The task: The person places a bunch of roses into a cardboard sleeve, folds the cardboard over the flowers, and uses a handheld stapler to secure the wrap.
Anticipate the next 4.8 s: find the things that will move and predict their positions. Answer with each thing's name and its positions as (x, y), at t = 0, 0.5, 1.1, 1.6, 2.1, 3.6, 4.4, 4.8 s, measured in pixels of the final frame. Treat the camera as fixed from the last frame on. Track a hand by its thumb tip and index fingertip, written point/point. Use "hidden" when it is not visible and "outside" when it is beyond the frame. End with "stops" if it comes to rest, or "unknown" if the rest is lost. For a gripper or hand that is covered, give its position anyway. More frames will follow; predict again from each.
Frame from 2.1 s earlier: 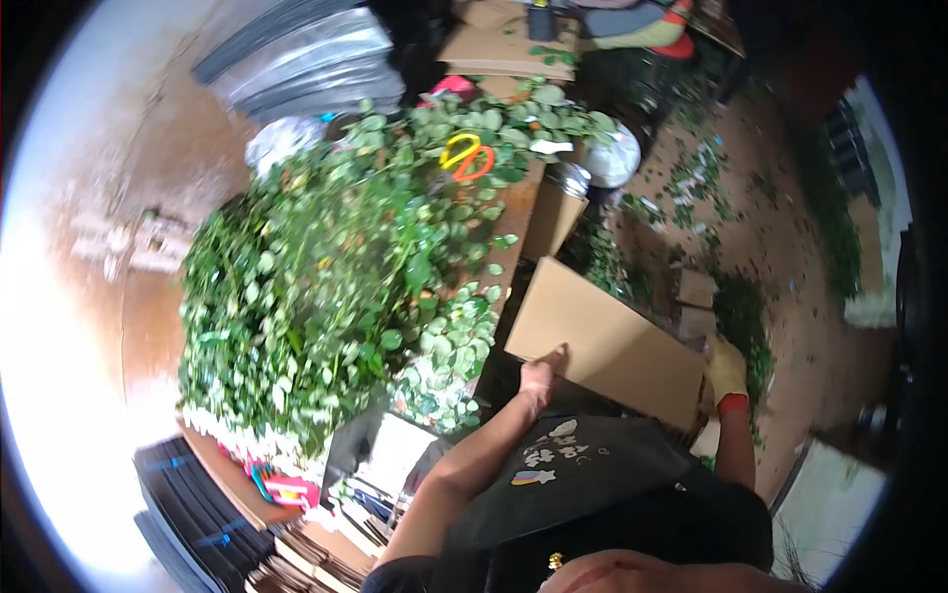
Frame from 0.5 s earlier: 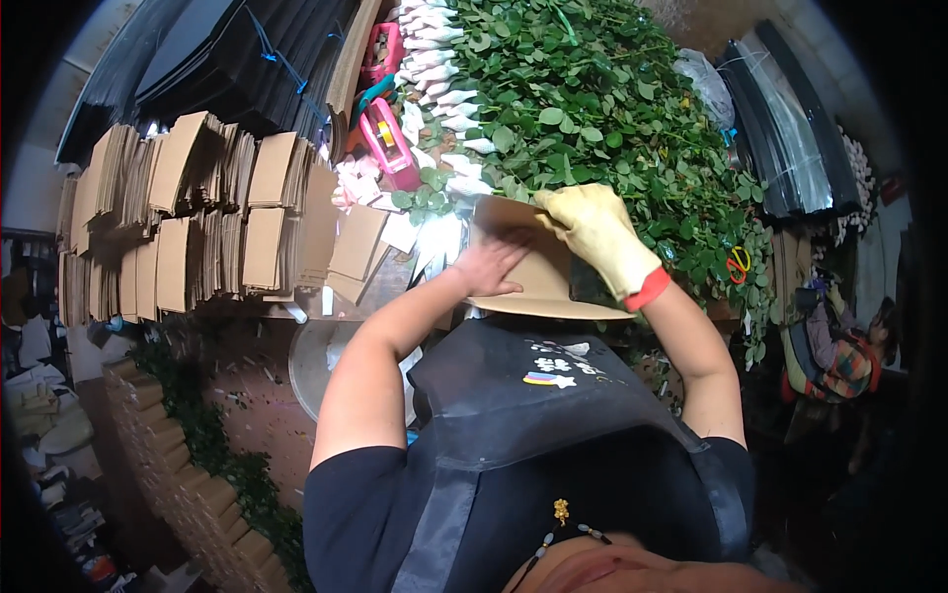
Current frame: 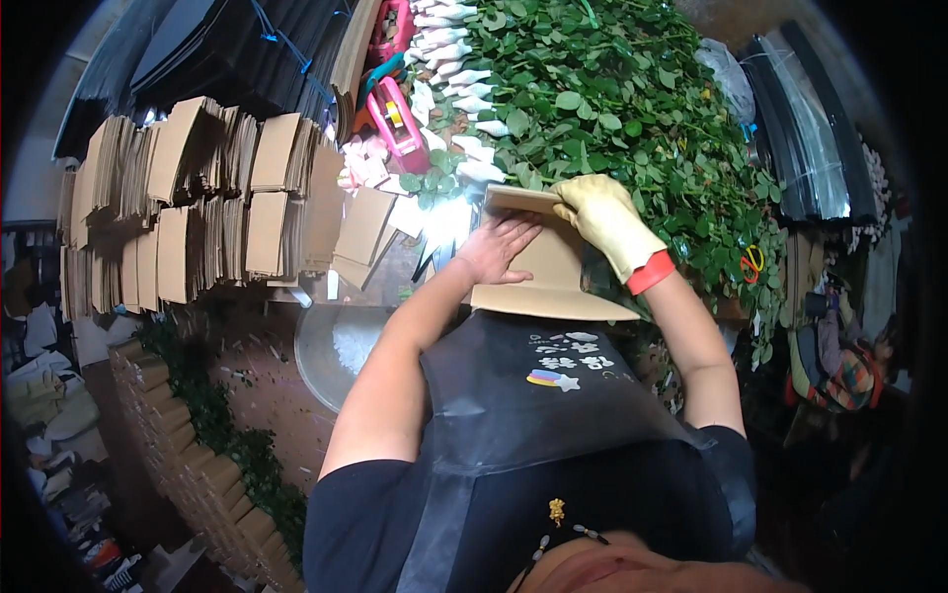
brown corrugated cardboard sleeve: (548, 259) (555, 214) (563, 234) (563, 237) (535, 243) (527, 271) (529, 259) (535, 248)
small cardboard insert: (366, 225) (366, 225) (364, 240) (519, 252) (510, 257) (502, 268) (502, 252) (509, 255)
leafy rose with netted bud: hidden hidden hidden hidden hidden hidden (589, 95) (602, 283)
left hand: (530, 277)/(536, 225) (527, 256)/(540, 222) (531, 266)/(542, 228) (512, 278)/(521, 240) (503, 262)/(499, 257) (495, 293)/(501, 259) (494, 281)/(504, 255) (496, 292)/(500, 229)
right hand: (558, 210)/(565, 195) (476, 295)/(466, 273) (389, 232)/(386, 225) (528, 261)/(537, 274) (514, 263)/(539, 266) (575, 56)/(566, 41) (630, 121)/(617, 97) (635, 288)/(630, 289)

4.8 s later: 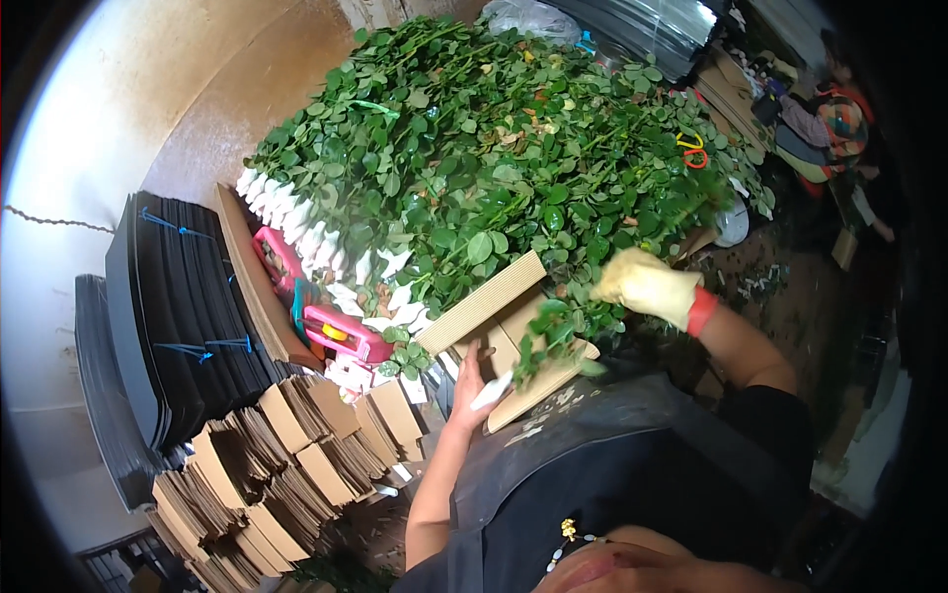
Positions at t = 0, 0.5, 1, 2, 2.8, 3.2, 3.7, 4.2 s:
brown corrugated cardboard sleeve: (515, 329) (520, 334) (516, 352) (524, 342) (523, 336) (520, 334) stops
leafy rose with netted bud: (581, 319) (581, 313) (564, 352) (582, 334) (583, 330) stops
bunch of leafy roses: hidden hidden (371, 166) (386, 134) (415, 150) (437, 184) hidden hidden
left hand: (515, 385)/(478, 339) (515, 388)/(507, 373) (515, 395)/(512, 380) (516, 391)/(508, 376) stops
right hand: (609, 298)/(606, 302) (617, 283)/(609, 275) (393, 156)/(368, 145) (410, 119)/(390, 113) (442, 135)/(431, 138) (505, 178)/(476, 174) (475, 174)/(465, 170) (554, 249)/(536, 242)

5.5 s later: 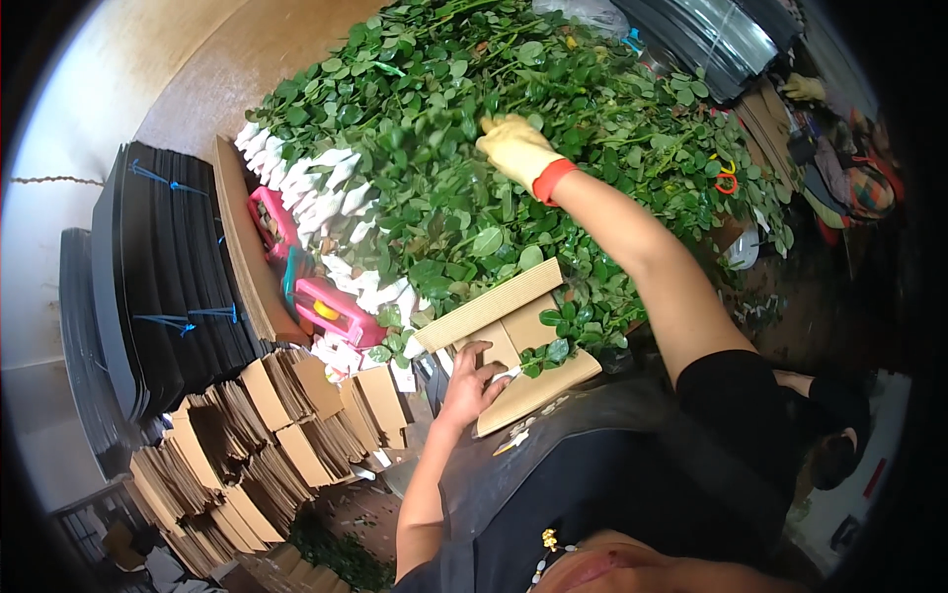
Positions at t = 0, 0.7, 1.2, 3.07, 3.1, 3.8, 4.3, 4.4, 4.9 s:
brown corrugated cardboard sleeve: (521, 332) (513, 324) (518, 324) (499, 310) (496, 311) (496, 319) (489, 307) (489, 308) (505, 321)
leafy rose with netted bud: (584, 334) (573, 341) (567, 346) hidden hidden hidden hidden hidden hidden
leafy rose with netted bud: (467, 141) (586, 312) (575, 325) hidden hidden hidden hidden hidden hidden
leafy rose with netted bud: hidden hidden hidden hidden hidden (450, 136) (445, 93) (443, 90) (556, 244)
left hand: (507, 383)/(504, 370) (508, 383)/(472, 333) (507, 381)/(498, 354) (500, 360)/(486, 335) (499, 361)/(488, 338) (492, 358)/(487, 346) (491, 349)/(486, 339) (489, 351)/(485, 340) (490, 343)/(482, 330)
right hand: (500, 147)/(488, 141) (632, 291)/(619, 289) (493, 170)/(458, 152) (607, 279)/(608, 279) (607, 273)/(609, 272) (481, 124)/(481, 126) (481, 86)/(478, 76) (463, 64)/(454, 54) (652, 209)/(638, 201)

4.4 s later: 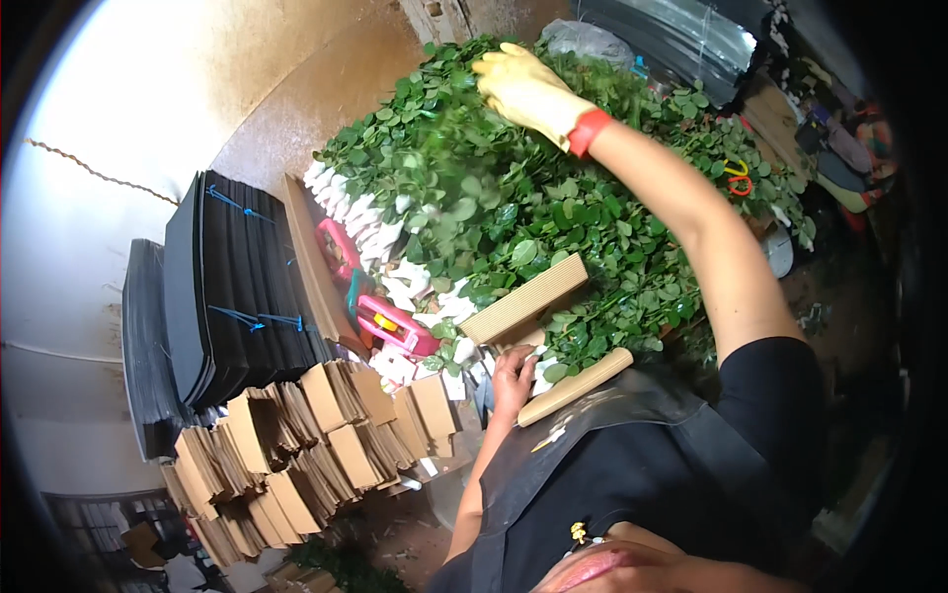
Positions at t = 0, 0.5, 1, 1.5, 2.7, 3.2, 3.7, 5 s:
brown corrugated cardboard sleeve: (533, 319) (547, 334) (534, 317) (537, 319) (548, 316) stops
leafy rose with netted bud: (481, 126) (579, 242) (600, 299) (609, 299) hidden hidden hidden hidden
left hand: (534, 361)/(530, 351) (535, 354)/(528, 343) (536, 359)/(524, 342) (537, 354)/(524, 335) (537, 350)/(524, 338) (525, 334)/(515, 332) (490, 355)/(487, 362) (541, 365)/(529, 370)
right hand: (494, 103)/(487, 96) (658, 203)/(642, 195) (655, 277)/(647, 267) (654, 266)/(648, 256) (644, 260)/(623, 255) (546, 324)/(545, 310) (545, 330)/(552, 319) (577, 343)/(558, 312)

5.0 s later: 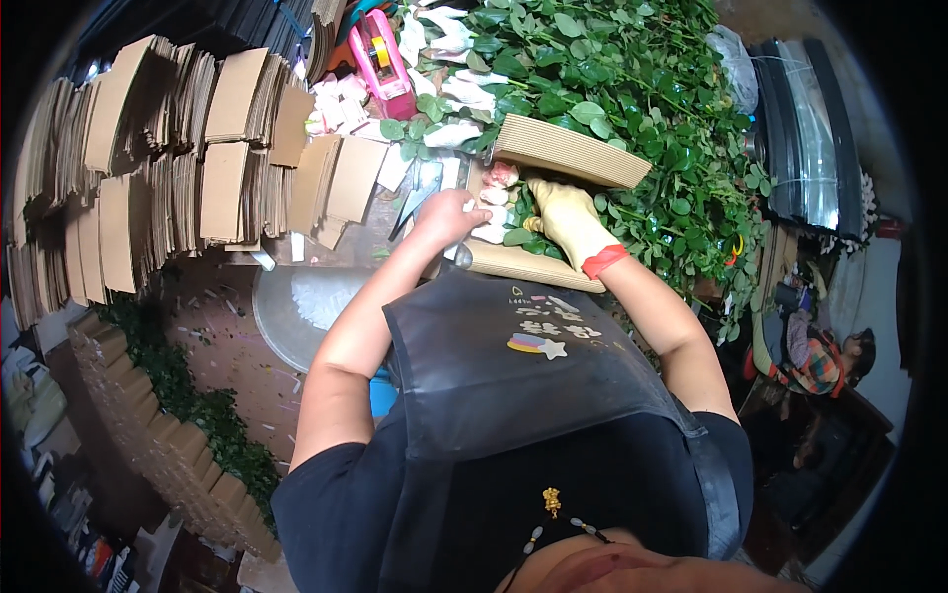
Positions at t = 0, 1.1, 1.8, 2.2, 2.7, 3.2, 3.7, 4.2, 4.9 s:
left hand: (487, 218)/(468, 213) (462, 232)/(442, 215) (363, 276)/(355, 281) (483, 239)/(466, 178) (484, 241)/(478, 184) (493, 223)/(488, 190) (493, 207)/(475, 176) (490, 195)/(475, 179) (439, 144)/(426, 130)
right hand: (531, 226)/(536, 186) (524, 230)/(524, 214) (518, 245)/(517, 241) (514, 232)/(514, 228) (506, 222)/(506, 221) (508, 207)/(510, 206) (509, 200)/(512, 194) (518, 190)/(507, 176) (533, 192)/(528, 165)

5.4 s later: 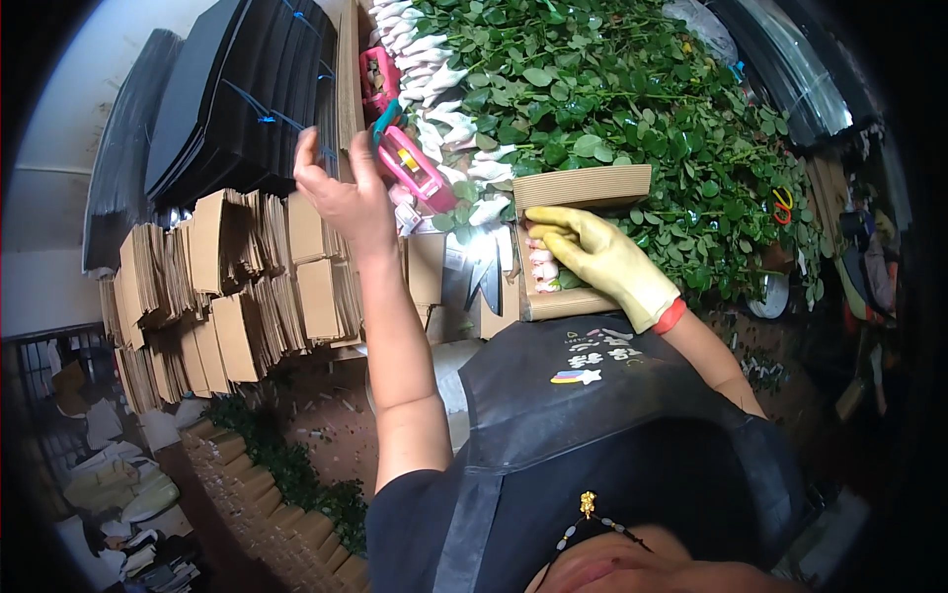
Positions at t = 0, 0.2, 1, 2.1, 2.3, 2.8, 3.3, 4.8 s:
small cardboard insert: (424, 268) (424, 268) (424, 268) (424, 268) (424, 268) (433, 281) (551, 256) (555, 266)
long corrugated cardboard sheet: hidden hidden (586, 169) (559, 187) (565, 189) (578, 169) (567, 174) (559, 211)
left hand: (364, 135)/(314, 133) (350, 154)/(305, 162) (525, 254)/(516, 257) (572, 279)/(561, 240) (572, 280)/(563, 244) (573, 267)/(575, 229) (567, 274)/(569, 244) (542, 279)/(545, 265)
right hand: (547, 240)/(533, 219) (538, 244)/(523, 222) (627, 238)/(623, 229) (535, 207)/(532, 189) (525, 216)/(523, 203) (459, 264)/(437, 255) (568, 258)/(578, 271) (603, 100)/(588, 87)

